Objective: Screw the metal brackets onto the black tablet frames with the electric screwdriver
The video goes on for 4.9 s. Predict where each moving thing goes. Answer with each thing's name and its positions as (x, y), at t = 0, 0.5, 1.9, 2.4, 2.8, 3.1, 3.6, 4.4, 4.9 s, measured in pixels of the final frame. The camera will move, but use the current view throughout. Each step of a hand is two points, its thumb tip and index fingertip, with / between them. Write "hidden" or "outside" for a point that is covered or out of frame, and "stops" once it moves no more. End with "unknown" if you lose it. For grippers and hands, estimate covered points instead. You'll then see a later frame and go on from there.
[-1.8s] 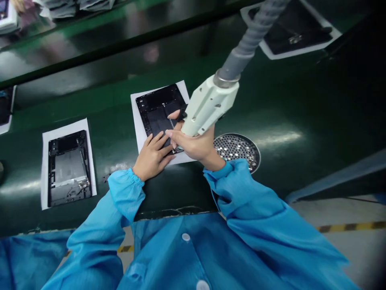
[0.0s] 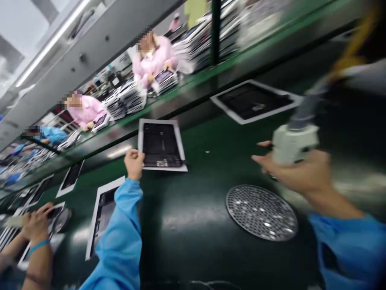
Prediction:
white electric screwdriver: (294, 145) (250, 138) (227, 146) (245, 139) (261, 133) (307, 138) (335, 169) (322, 177) (333, 176)
black tablet frame on white sheet: (162, 146) (146, 140) hidden (121, 157) stops
black tablet frame on white sheet: (253, 101) (253, 101) (207, 123) (201, 143) (196, 159) (190, 179) stops
left hand: (142, 153)/(139, 152) (150, 150)/(146, 149) (189, 144)/(194, 144) unknown
right hand: (257, 153)/(262, 152) (244, 151)/(243, 144) (229, 159)/(226, 146) unknown

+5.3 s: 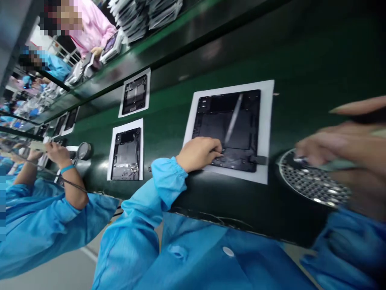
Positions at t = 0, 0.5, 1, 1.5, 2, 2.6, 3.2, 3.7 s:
white electric screwdriver: hidden outside (298, 120) (262, 144) hidden outside hidden (251, 127)
left hand: (217, 154)/(216, 155) (221, 159)/(223, 160) (215, 156)/(213, 157) (213, 155)/(213, 158) (215, 156)/(209, 156) (215, 154)/(209, 155) (210, 147)/(208, 148) (208, 147)/(211, 148)

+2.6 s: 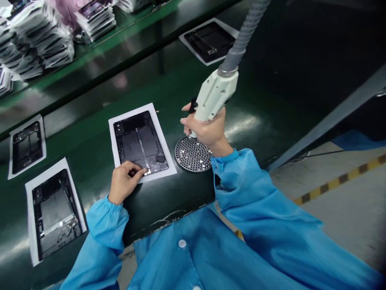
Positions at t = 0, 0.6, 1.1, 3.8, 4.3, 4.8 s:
white electric screwdriver: (214, 95) (200, 107) (145, 147) hidden hidden (159, 120)
black tablet frame on white sheet: (209, 41) (209, 41) (209, 41) (179, 48) (152, 86) (147, 110)
left hand: (145, 170)/(142, 171) (140, 165)/(139, 166) (138, 166)/(141, 166) (171, 75)/(174, 74) (135, 111)/(140, 114) unknown
right hand: (182, 119)/(183, 112) (151, 141)/(154, 130) (125, 171)/(126, 162) unknown

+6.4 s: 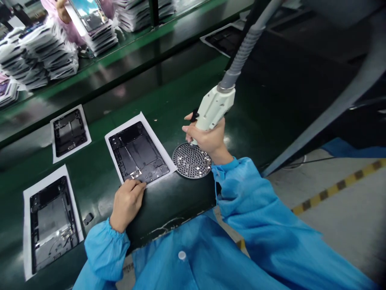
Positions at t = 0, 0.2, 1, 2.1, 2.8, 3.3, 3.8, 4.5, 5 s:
white electric screwdriver: (214, 108) (210, 105) (198, 110) (198, 119) (160, 147) (158, 158) (226, 100) (219, 108) (214, 108)
left hand: (144, 187)/(147, 184) (143, 187)/(147, 184) (139, 177)/(139, 172) (151, 178)/(153, 179) (152, 185)/(156, 179) (151, 186)/(156, 181) (149, 184)/(151, 176) (148, 184)/(150, 176) (143, 185)/(146, 175)
right hand: (183, 126)/(186, 121) (181, 127)/(183, 122) (178, 127)/(179, 122) (162, 149)/(164, 138) (137, 170)/(137, 163) (137, 176)/(135, 166) (185, 125)/(191, 116) (186, 128)/(189, 121) (180, 126)/(181, 118)

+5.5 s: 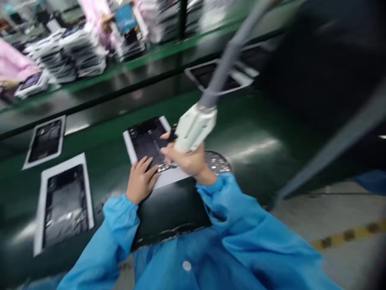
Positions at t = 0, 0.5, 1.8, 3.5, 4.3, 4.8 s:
white electric screwdriver: (194, 127) (169, 140) hidden (242, 119) (236, 117) (230, 116)
black tablet frame on white sheet: (152, 147) (152, 147) (156, 159) (153, 161) (133, 130) (107, 123)
left hand: (157, 175)/(157, 167) (160, 176)/(160, 168) (145, 178)/(142, 183) (122, 163)/(122, 165) (114, 122)/(109, 124) (85, 123)/(82, 121)
right hand: (158, 150)/(158, 140) (147, 158)/(148, 150) unknown

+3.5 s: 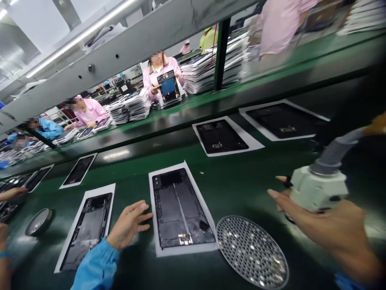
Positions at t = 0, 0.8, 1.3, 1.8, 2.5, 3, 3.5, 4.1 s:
white electric screwdriver: (317, 189) (303, 186) (291, 180) (285, 176) (277, 169) (335, 185) (298, 199) (310, 199)
black tablet frame on white sheet: (180, 208) (165, 167) (144, 155) (132, 156) stops
black tablet frame on white sheet: (222, 135) (222, 135) (222, 135) (213, 134) (200, 153) (189, 196) (183, 198) (183, 198)
left hand: (148, 202)/(147, 202) (149, 159)/(144, 159) (127, 155)/(126, 153) (202, 161)/(205, 160) (178, 173)/(180, 176) (177, 234)/(180, 233) (186, 233)/(189, 233) (190, 233)/(192, 232)
right hand: (270, 191)/(278, 198) (268, 190)/(277, 194) (261, 186)/(263, 180) unknown

